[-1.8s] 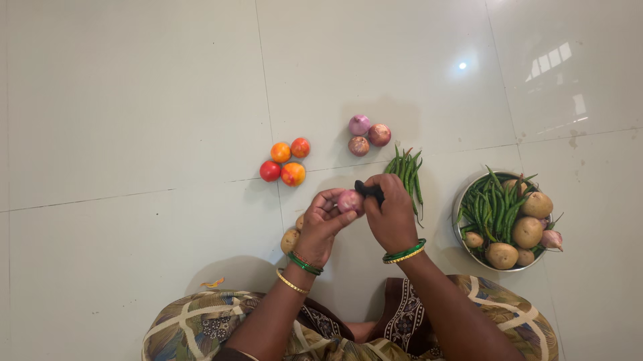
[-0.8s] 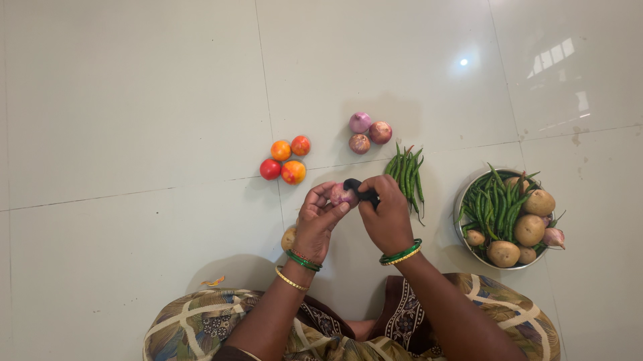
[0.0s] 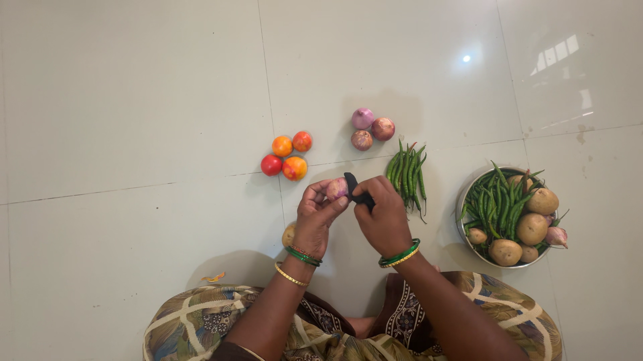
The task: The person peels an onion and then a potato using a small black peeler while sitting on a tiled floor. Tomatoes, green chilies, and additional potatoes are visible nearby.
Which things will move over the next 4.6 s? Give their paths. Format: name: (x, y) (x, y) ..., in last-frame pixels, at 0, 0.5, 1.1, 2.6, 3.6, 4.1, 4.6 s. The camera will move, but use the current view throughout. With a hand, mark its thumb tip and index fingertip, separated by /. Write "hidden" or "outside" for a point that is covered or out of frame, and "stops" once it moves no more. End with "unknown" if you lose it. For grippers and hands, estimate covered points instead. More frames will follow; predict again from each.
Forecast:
small pink onion: (338, 190) (350, 195) (349, 199) (340, 191) (341, 198) (334, 189) (345, 197)
left hand: (343, 201)/(333, 182) (353, 209)/(344, 184) (356, 214)/(348, 187) (345, 205)/(335, 181) (351, 208)/(338, 184) (343, 202)/(327, 180) (351, 211)/(340, 185)
right hand: (362, 204)/(360, 193) (372, 195)/(371, 183) (369, 198)/(368, 186) (367, 198)/(366, 187) (355, 204)/(355, 194) (360, 205)/(358, 194) (368, 198)/(367, 186)

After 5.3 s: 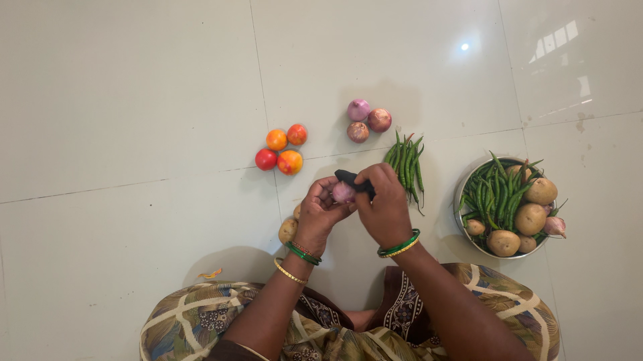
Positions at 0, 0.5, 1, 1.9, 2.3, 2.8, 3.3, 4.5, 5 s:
small pink onion: (344, 193) (334, 184) (346, 191) (344, 186) (336, 190) (335, 183) (341, 185) (330, 177) (327, 176)
left hand: (353, 205)/(340, 178) (345, 196)/(331, 175) (354, 205)/(342, 179) (346, 199)/(340, 177) (344, 201)/(335, 178) (339, 195)/(330, 174) (341, 199)/(337, 174) (331, 184)/(329, 168) (324, 180)/(328, 164)
right hand: (363, 190)/(362, 179) (355, 197)/(355, 186) (367, 189)/(367, 177) (367, 189)/(368, 178) (351, 200)/(352, 188) (362, 193)/(362, 181) (365, 187)/(366, 177) (356, 196)/(346, 173) (353, 200)/(342, 177)

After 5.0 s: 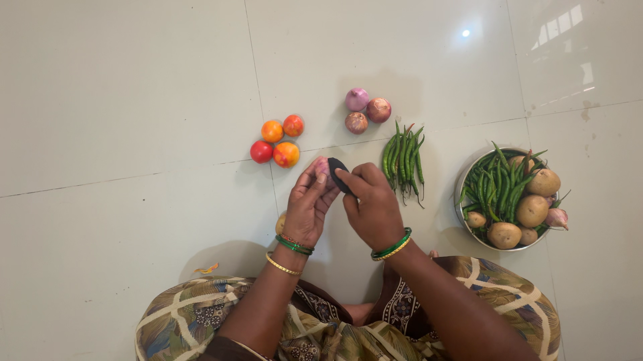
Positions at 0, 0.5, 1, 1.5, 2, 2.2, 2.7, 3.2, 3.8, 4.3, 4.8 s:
small pink onion: (325, 170) (335, 177) (328, 174) (318, 170) (320, 172) (313, 172) (316, 173) (326, 172) (329, 177) (337, 182) (333, 179)
left hand: (321, 174)/(325, 158) (332, 182)/(334, 162) (319, 175)/(330, 163) (314, 174)/(312, 161) (327, 185)/(308, 166) (325, 183)/(302, 168) (328, 184)/(305, 167) (322, 178)/(319, 156) (314, 174)/(318, 163) (327, 177)/(335, 168) (324, 178)/(325, 163)
right hand: (350, 195)/(339, 171) (359, 183)/(349, 162) (358, 185)/(347, 165) (350, 190)/(338, 165) (351, 192)/(340, 165) (346, 195)/(334, 170) (347, 196)/(335, 170) (355, 186)/(343, 160) (354, 186)/(339, 160) (360, 183)/(346, 157) (355, 186)/(339, 162)

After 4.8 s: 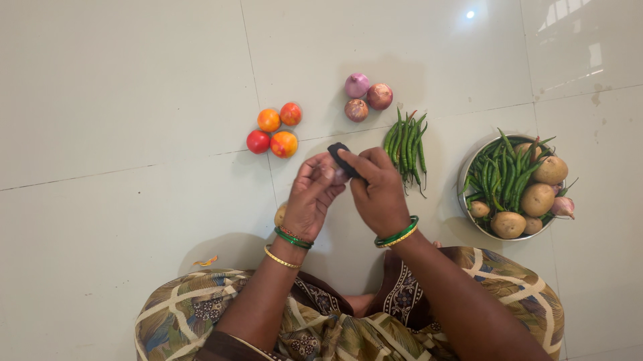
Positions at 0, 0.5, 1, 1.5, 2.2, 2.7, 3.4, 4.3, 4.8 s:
small pink onion: (336, 170) (324, 167) (323, 166) (337, 169) (326, 163) (342, 172) (341, 166) (377, 119) (393, 93)
black cloth-like peeling pad: (344, 160) (336, 164) (337, 163) (349, 162) (345, 162) (349, 160) (355, 156) (474, 114) (467, 115)
left hand: (327, 170)/(328, 154) (313, 162)/(317, 154) (325, 168)/(325, 148) (332, 173)/(329, 158) (320, 171)/(320, 148) (340, 180)/(338, 153) (336, 177)/(332, 155) (381, 127)/(362, 112) (392, 106)/(383, 86)
right hand: (358, 178)/(342, 153) (353, 186)/(334, 160) (355, 184)/(338, 158) (362, 176)/(347, 152) (357, 178)/(345, 152) (363, 172)/(348, 149) (366, 169)/(356, 147) (488, 127)/(494, 104) (482, 127)/(486, 105)

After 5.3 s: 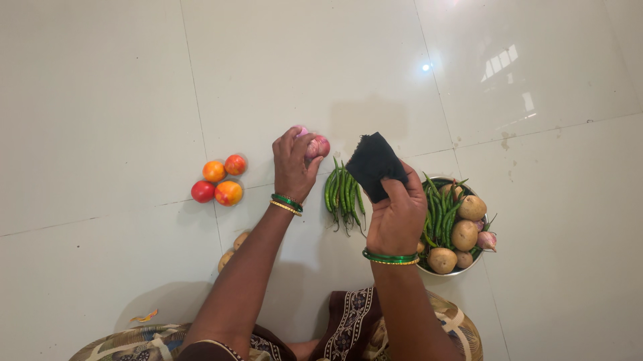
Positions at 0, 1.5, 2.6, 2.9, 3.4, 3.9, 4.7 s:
small pink onion: (309, 147) (274, 163) stops
black cloth-like peeling pad: (376, 166) (484, 230) (498, 213) (364, 224) (282, 238) (241, 246) (223, 259)
large brown potato: (472, 208) (472, 208) (485, 204) (348, 217) (271, 256) (258, 253) (244, 240)
left hand: (321, 162)/(314, 136) (293, 266)/(295, 245) (284, 245)/(296, 239) (261, 232)/(297, 236) (268, 238)/(280, 231) (242, 226)/(258, 221) (220, 223)/(250, 223)
right hand: (388, 177)/(391, 159) (460, 224)/(485, 217) (469, 204)/(488, 211) (343, 235)/(359, 203) (282, 239)/(276, 214) (260, 254)/(239, 237) (239, 276)/(217, 249)

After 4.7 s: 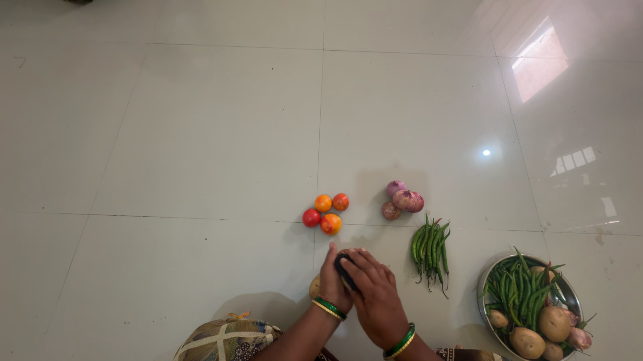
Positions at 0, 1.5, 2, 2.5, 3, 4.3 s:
black cloth-like peeling pad: (346, 271) (351, 264) (367, 270) (357, 267) (359, 255) (358, 259)
large brown potato: (349, 265) (347, 265) (365, 282) (359, 278) stops
left hand: (330, 245)/(356, 250) (325, 235)/(349, 245) (355, 248)/(368, 257) (350, 245)/(362, 251) (346, 247)/(363, 251) (344, 247)/(362, 251)
right hand: (355, 289)/(344, 260) (358, 278)/(354, 254) (370, 265)/(370, 251) (363, 265)/(361, 250) (369, 265)/(364, 251) (371, 269)/(364, 249)

